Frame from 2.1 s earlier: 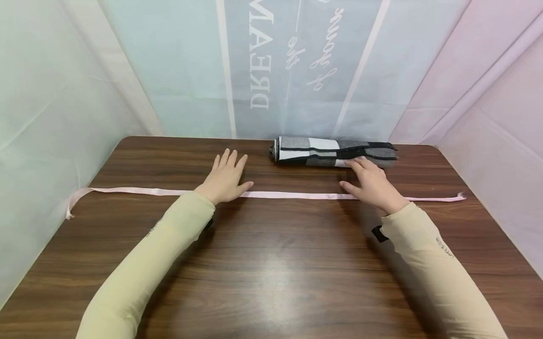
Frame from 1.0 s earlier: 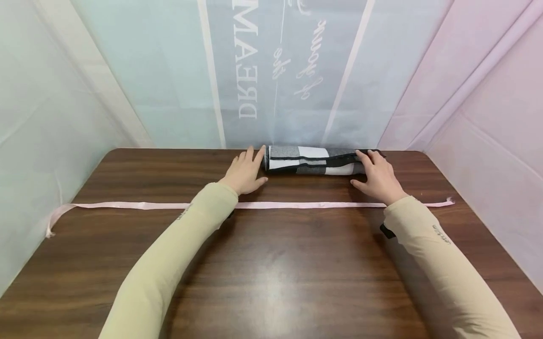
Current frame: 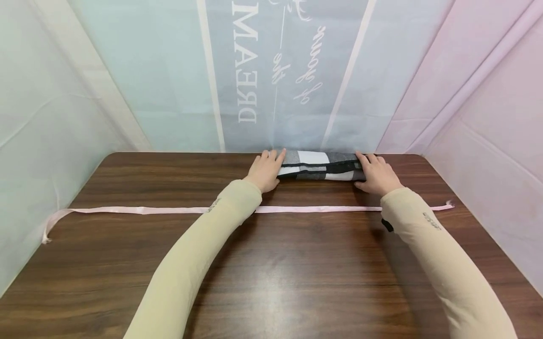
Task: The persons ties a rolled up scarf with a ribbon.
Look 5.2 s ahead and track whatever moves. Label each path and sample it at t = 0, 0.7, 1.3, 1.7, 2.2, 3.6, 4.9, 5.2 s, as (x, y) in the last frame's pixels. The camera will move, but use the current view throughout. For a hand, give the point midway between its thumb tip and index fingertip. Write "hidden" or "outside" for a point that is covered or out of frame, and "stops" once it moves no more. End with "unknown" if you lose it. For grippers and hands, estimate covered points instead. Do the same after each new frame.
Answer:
rolled black and white plaid scarf: (320, 166) (318, 175) (316, 178) (318, 177) (318, 172) (291, 179) (274, 197) (268, 204)
left hand: (286, 165) (281, 175) (282, 176) (279, 170) (277, 163) (247, 160) (246, 157) (251, 156)
right hand: (362, 168) (362, 177) (357, 177) (365, 176) (368, 169) (344, 189) (310, 228) (295, 245)

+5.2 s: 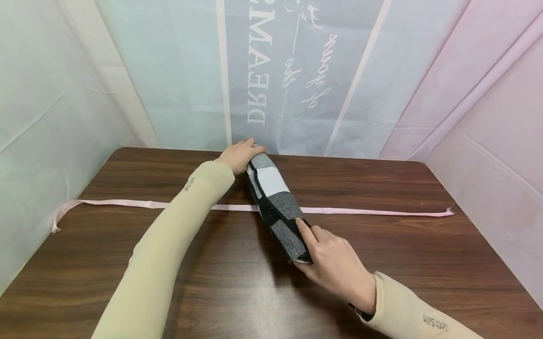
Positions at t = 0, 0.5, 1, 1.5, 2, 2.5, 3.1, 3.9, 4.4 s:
rolled black and white plaid scarf: (276, 202) (271, 209) (270, 209) (271, 212) (270, 216) stops
left hand: (259, 155) (269, 158) (270, 159) (269, 159) (266, 159) (249, 158) (225, 176) (199, 197) (185, 204)
right hand: (302, 242) (283, 257) (280, 263) (276, 267) (279, 273) (293, 266) (314, 232) (357, 210) (364, 207)

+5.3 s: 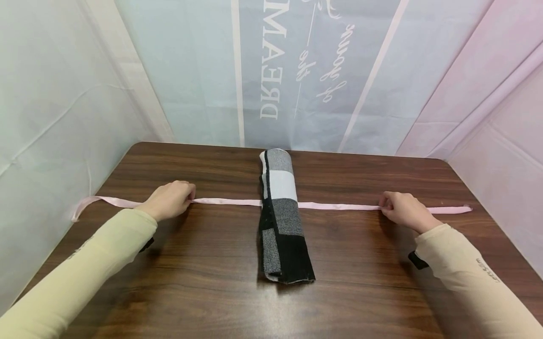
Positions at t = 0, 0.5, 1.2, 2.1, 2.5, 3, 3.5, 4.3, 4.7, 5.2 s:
long pink ribbon: (256, 202) (256, 203) (257, 202) (257, 203) (257, 203) (256, 202) (255, 202) (256, 202) (256, 202) (279, 188)
left hand: (191, 202) (191, 188) (194, 178) (212, 168) (220, 167) (235, 166) (246, 170) (266, 174) (271, 175) (273, 177)
right hand: (389, 209) (390, 201) (387, 188) (360, 174) (342, 170) (324, 170) (311, 170) (287, 171) (279, 171) (276, 171)

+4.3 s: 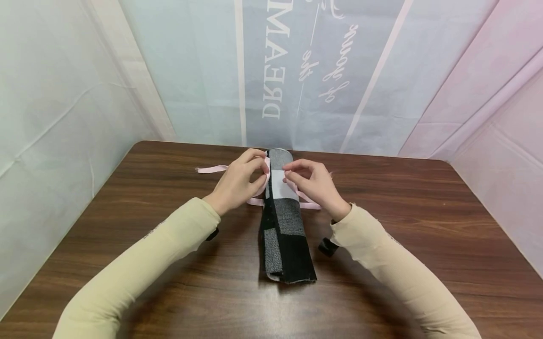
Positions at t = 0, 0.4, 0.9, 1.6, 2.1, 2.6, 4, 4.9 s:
long pink ribbon: (258, 202) (258, 202) (282, 188) (279, 185) (280, 185) (280, 186) (280, 191) (280, 192)
left hand: (269, 174) (273, 175) (276, 177) (278, 173) (276, 177) (280, 181) (253, 174) (221, 176)
right hand: (289, 171) (281, 171) (278, 171) (282, 170) (285, 171) (281, 171) (306, 168) (328, 167)

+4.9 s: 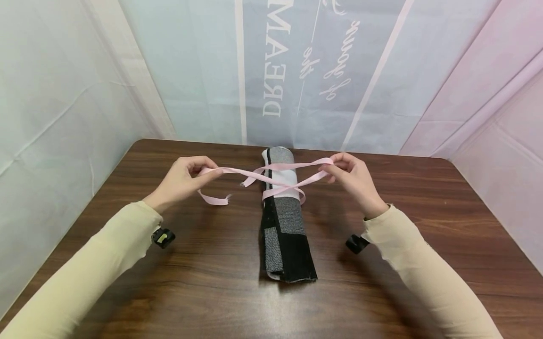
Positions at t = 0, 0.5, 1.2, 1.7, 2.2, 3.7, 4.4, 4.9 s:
left hand: (222, 174) (208, 178) (202, 192) (198, 200) (196, 203) (196, 202) (208, 202) (210, 202)
right hand: (329, 166) (348, 167) (373, 181) (383, 190) (388, 195) (386, 194) (370, 198) (371, 197)

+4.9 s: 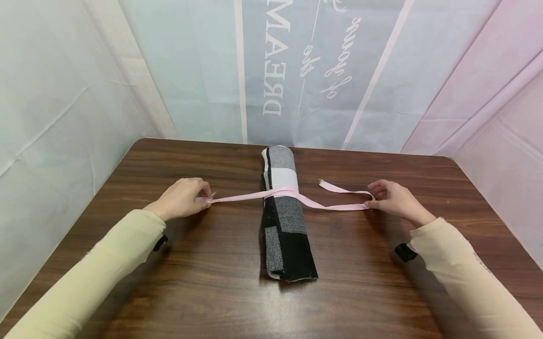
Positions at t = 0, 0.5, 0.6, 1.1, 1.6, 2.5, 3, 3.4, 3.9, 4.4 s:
left hand: (210, 202) (220, 202) (222, 201) (233, 200) (238, 201) (236, 202) (235, 191) (237, 190) (235, 185) (237, 176)
right hand: (372, 196) (365, 190) (361, 191) (347, 200) (339, 207) (336, 212) (339, 204) (340, 198) (339, 193) (339, 183)

